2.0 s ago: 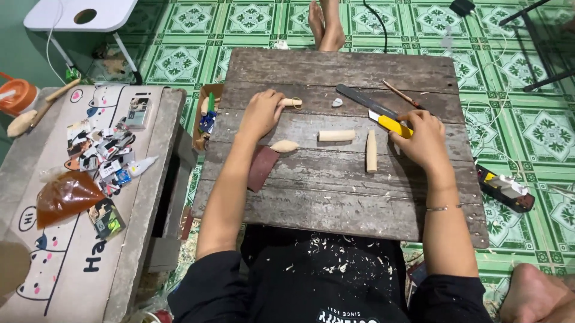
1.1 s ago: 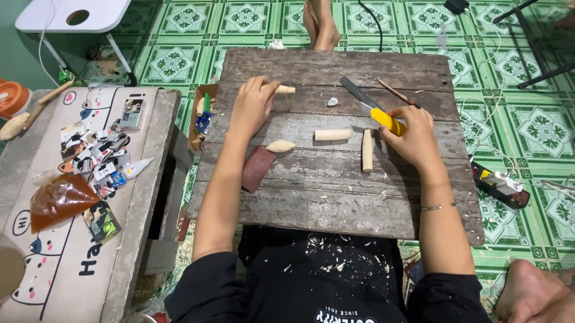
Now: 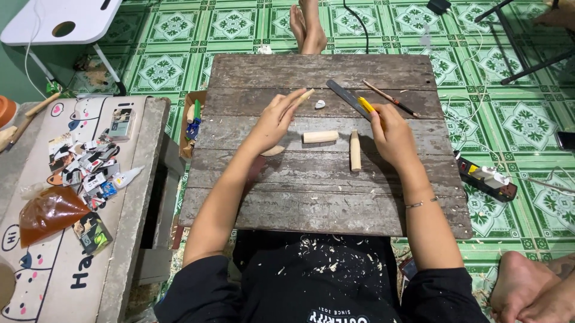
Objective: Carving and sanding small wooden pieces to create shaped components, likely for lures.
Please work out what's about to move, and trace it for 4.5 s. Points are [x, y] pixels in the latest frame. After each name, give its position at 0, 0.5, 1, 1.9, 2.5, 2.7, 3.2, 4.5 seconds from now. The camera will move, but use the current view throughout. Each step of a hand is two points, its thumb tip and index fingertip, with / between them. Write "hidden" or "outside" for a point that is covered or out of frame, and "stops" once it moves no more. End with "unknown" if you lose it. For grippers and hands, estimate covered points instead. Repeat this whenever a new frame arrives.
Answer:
wooden peg with yellow rubber band: [301, 99] [311, 107] [328, 140] [333, 134] stops
yellow utility knife: [368, 107] [372, 114] [361, 128] stops
left hand: [294, 108]/[305, 92] [305, 114]/[311, 101] [329, 144]/[339, 124] [328, 139]/[339, 119] [325, 141]/[340, 121] [325, 144]/[339, 125] [333, 137]/[338, 137] [336, 137]/[340, 133]
right hand: [374, 114]/[369, 108] [364, 114]/[378, 108] [349, 144]/[342, 123] [355, 130]/[342, 114] [347, 134]/[340, 136] [349, 133]/[342, 134] [353, 130]/[347, 130] [360, 125]/[352, 127]

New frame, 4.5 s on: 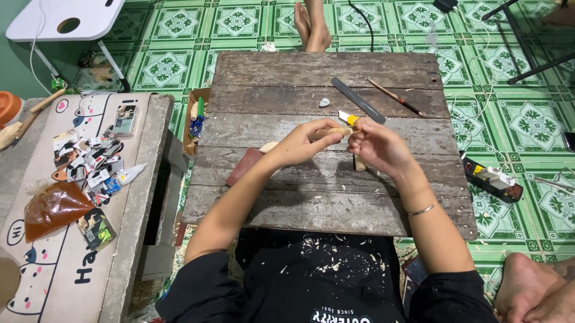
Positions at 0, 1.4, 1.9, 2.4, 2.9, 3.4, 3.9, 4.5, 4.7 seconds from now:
wooden peg with yellow rubber band: [335, 132] [347, 149] [346, 134] [337, 142] [331, 129] [333, 127] [336, 131] [339, 132] [334, 124]
left hand: [339, 135]/[343, 132] [352, 155]/[358, 147] [347, 137]/[353, 127] [342, 150]/[343, 130] [327, 116]/[344, 119] [327, 116]/[340, 113] [342, 137]/[337, 117] [345, 134]/[346, 116] [333, 117]/[343, 111]
right hand: [363, 123]/[355, 126] [356, 123]/[355, 114] [363, 133]/[360, 115] [347, 149]/[348, 141] [347, 150]/[355, 152] [397, 113]/[388, 137] [351, 139]/[350, 118] [358, 137]/[371, 122] [356, 135]/[354, 124]

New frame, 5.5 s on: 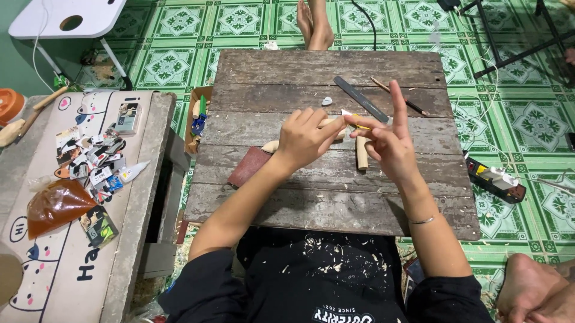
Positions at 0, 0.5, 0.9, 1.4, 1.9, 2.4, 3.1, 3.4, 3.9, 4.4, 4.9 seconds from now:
wooden peg with yellow rubber band: [331, 124] [336, 127] [337, 131] [338, 130] [338, 130] [334, 134] [339, 128] [338, 127] [332, 131] [335, 131] [335, 138]
left hand: [340, 125]/[343, 118] [340, 128]/[350, 116] [345, 119]/[349, 131] [338, 118]/[335, 140] [336, 116]/[332, 140] [339, 119]/[333, 140] [341, 129]/[337, 125] [337, 131]/[346, 118] [341, 116]/[333, 129] [345, 123]/[335, 133] [350, 144]/[336, 135]
right hand: [376, 129]/[399, 83] [357, 138]/[351, 117] [355, 141]/[347, 130] [355, 134]/[351, 123] [349, 144]/[351, 146] [370, 125]/[365, 146] [357, 138]/[348, 131] [342, 142]/[340, 134] [349, 144]/[340, 136] [355, 146]/[351, 144] [373, 141]/[362, 143]

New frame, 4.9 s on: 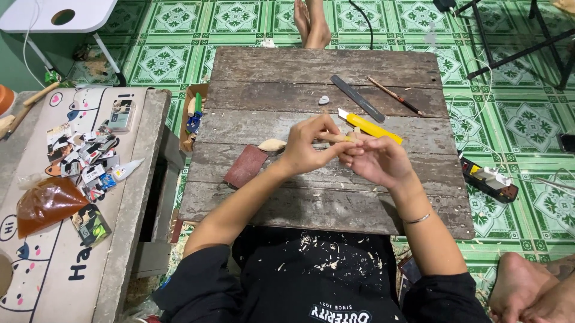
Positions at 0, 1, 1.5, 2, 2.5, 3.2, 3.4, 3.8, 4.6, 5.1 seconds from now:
wooden peg with yellow rubber band: [334, 137] [329, 111] [334, 125] [340, 126] [341, 126] [338, 132] [340, 129] [315, 99] [277, 102] [282, 98]
left hand: [349, 144]/[335, 134] [326, 112]/[325, 114] [333, 132]/[334, 121] [338, 128]/[342, 126] [336, 127]/[342, 122] [343, 137]/[345, 127] [343, 134]/[346, 126] [313, 106]/[314, 101] [274, 108]/[276, 100] [281, 104]/[284, 94]
right hand: [372, 141]/[361, 143] [333, 152]/[336, 114] [340, 135]/[351, 106] [347, 132]/[350, 118] [352, 129]/[356, 118] [354, 125]/[350, 117] [358, 122]/[352, 116] [410, 102]/[398, 93] [333, 222]/[324, 223] [416, 259]/[436, 257]

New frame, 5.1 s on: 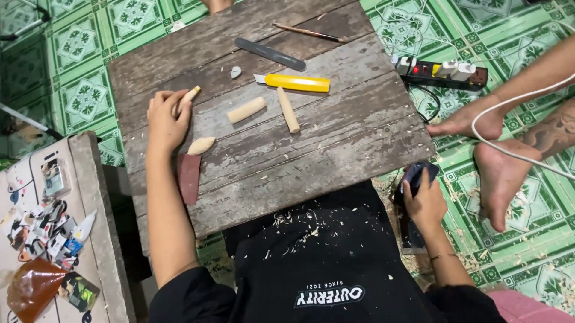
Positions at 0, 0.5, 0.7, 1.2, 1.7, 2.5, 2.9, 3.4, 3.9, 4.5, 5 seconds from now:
wooden peg with yellow rubber band: [187, 100] [176, 104] [178, 113] stops
yellow utility knife: [295, 83] [295, 83] [295, 83] [295, 83] [284, 79] [352, 11] [332, 30] outside outside outside [327, 24]
dark gray flat file: [270, 54] [270, 54] [270, 54] [270, 54] [270, 54] [270, 54] [270, 54] [270, 54] [270, 54] [270, 54] [256, 66]
red and black pencil: [308, 32] [308, 32] [308, 32] [308, 32] [308, 32] [308, 32] [308, 32] outside outside [331, 41] [299, 69]
reddish-brown sandpaper: [189, 179] [189, 179] [189, 179] [189, 179] [193, 179] [181, 193] [193, 184] [195, 184] [198, 191] [203, 187] [205, 187]
left hand: [189, 106]/[188, 94] [180, 112]/[167, 89] [171, 111]/[161, 85] [199, 197]/[188, 167] [201, 194]/[172, 171] [193, 197]/[158, 187] [206, 193]/[171, 177] [206, 193]/[176, 176] [205, 198]/[177, 181] [215, 198]/[177, 178] [217, 198]/[183, 175]
right hand: [404, 182]/[424, 170] [450, 166]/[455, 154] [474, 187]/[487, 164] [328, 139]/[327, 121] [298, 98]/[301, 81] [353, 35]/[357, 21] [334, 45]/[346, 41] outside/[399, 1] outside [367, 4]/[363, 7] [323, 45]/[320, 38]

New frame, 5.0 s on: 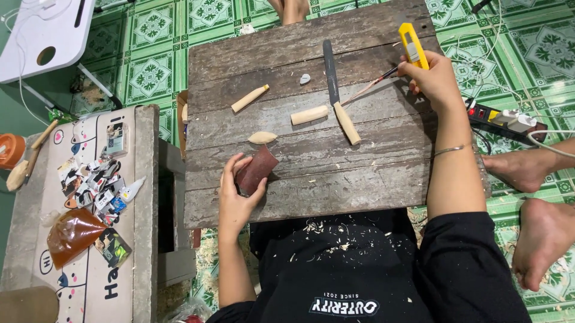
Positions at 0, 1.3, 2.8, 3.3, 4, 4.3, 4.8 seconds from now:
yellow utility knife: [413, 48] [386, 60] [395, 71] stops
red and black pencil: [373, 84] [377, 80] [321, 210] [327, 202] [322, 201] [320, 197] [329, 197]
reddish-brown sandpaper: [256, 170] [270, 171] [292, 186] stops
left hand: [264, 184]/[241, 154] [274, 186]/[270, 177] [295, 206]/[291, 174] stops
right hand: [403, 67]/[401, 60] [386, 79]/[386, 71] [326, 211]/[321, 203] [339, 206]/[339, 206] [351, 203]/[344, 197] [350, 202]/[341, 193] [354, 200]/[347, 194]

